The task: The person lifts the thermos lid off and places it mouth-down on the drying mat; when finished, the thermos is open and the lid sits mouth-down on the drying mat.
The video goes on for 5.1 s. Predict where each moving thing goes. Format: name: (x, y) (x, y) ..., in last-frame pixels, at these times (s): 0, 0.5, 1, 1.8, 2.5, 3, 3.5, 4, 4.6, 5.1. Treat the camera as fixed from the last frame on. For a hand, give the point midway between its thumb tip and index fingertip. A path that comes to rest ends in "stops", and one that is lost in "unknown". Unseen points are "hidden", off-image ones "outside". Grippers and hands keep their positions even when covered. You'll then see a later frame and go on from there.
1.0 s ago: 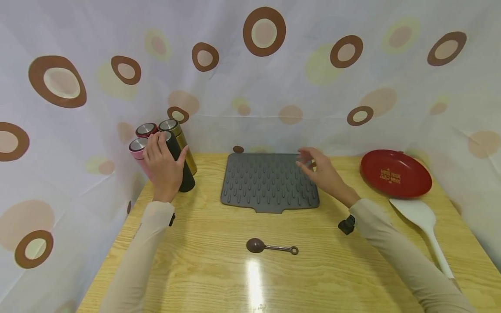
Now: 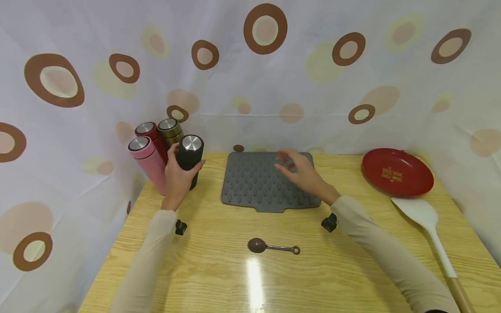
black thermos body: (189, 167) (200, 172) (214, 176) (218, 178) (224, 179) stops
black thermos lid: (191, 146) (220, 156) (245, 164) (260, 171) (263, 174) (264, 175) (264, 176) (267, 178) (266, 182) (264, 183)
left hand: (200, 152) (220, 163) (238, 170) (251, 174) (255, 176) (257, 178) (258, 178) (259, 179) (259, 182) (256, 181)
right hand: (280, 160) (271, 161) (258, 160) (261, 171) (269, 163) (271, 170) (267, 175) (267, 178) (272, 167) (267, 188)

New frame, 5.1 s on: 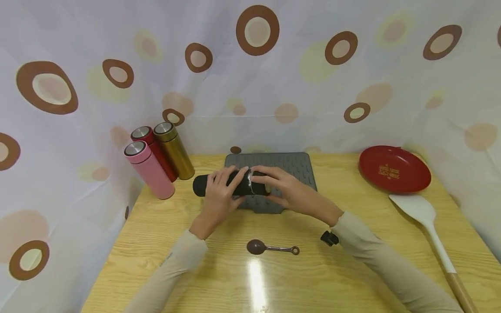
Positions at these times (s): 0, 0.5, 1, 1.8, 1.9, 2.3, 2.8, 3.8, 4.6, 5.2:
black thermos body: (222, 184) (224, 186) (224, 186) (224, 186) (224, 186) (226, 186) (226, 184) (205, 167) (190, 167) (186, 167)
black thermos lid: (261, 183) (264, 181) (263, 183) (263, 182) (263, 182) (266, 181) (270, 174) (308, 156) (307, 154) (299, 157)
left hand: (253, 181) (256, 183) (256, 184) (255, 183) (256, 183) (256, 183) (252, 180) (219, 156) (196, 151) (191, 153)
right hand: (265, 188) (267, 171) (271, 176) (265, 191) (264, 188) (270, 168) (274, 178) (309, 157) (307, 152) (301, 155)

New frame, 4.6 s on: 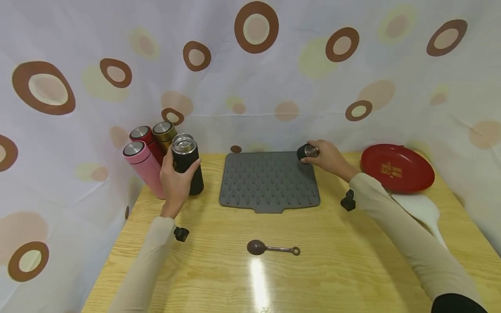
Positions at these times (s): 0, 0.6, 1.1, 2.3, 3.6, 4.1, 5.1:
black thermos lid: (308, 153) (300, 156) (297, 158) stops
left hand: (195, 151) (190, 152) (185, 156) (184, 156) (149, 153) (150, 156) (156, 161)
right hand: (308, 151) (302, 154) (297, 159) stops

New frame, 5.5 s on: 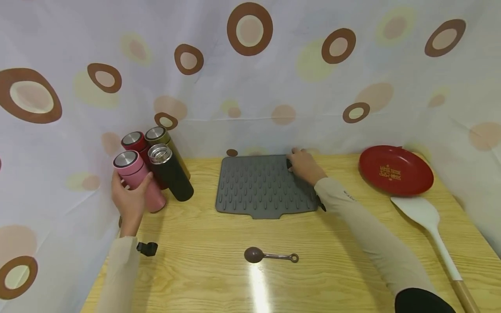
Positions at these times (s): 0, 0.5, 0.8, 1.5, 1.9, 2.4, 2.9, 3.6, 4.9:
pink thermos body: (145, 190) (144, 183) (164, 180) (196, 194) (201, 191) (211, 188) (209, 191) (217, 194) (221, 198)
pink thermos lid: (128, 163) (140, 161) (171, 162) (228, 184) (240, 184) (257, 181) (257, 184) (263, 188) (263, 196)
left hand: (148, 168) (156, 167) (183, 168) (227, 187) (238, 186) (244, 186) (240, 190) (247, 191) (250, 196)
right hand: (292, 164) (293, 164) (292, 164) (284, 159) (252, 171) (249, 181) (249, 184) (263, 187) (269, 198)

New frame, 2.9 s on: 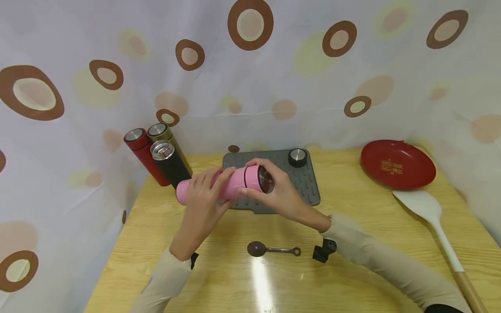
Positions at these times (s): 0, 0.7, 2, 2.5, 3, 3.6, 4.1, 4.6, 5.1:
pink thermos body: (211, 187) (219, 190) (223, 194) stops
pink thermos lid: (259, 179) (265, 183) (265, 191) (267, 189) (267, 189) (267, 193) (269, 194) (272, 191) (266, 188)
left hand: (242, 185) (249, 187) (252, 191) stops
right hand: (251, 179) (265, 182) (271, 193) (267, 196) (274, 176) (274, 200) (267, 192) (270, 186) (272, 193)

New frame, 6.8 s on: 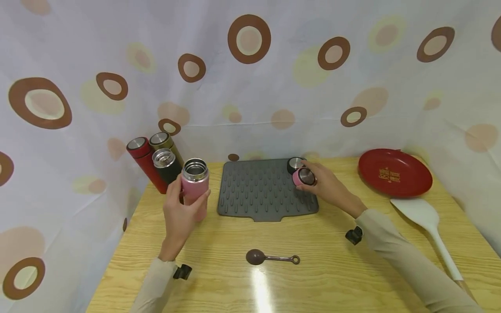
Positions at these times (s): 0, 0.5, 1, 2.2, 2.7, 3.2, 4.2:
pink thermos body: (196, 190) (168, 182) (149, 185) (151, 181) stops
left hand: (206, 182) (174, 174) (157, 175) (159, 173) (159, 173) (156, 170) (154, 144)
right hand: (302, 174) (303, 181) (302, 182) stops

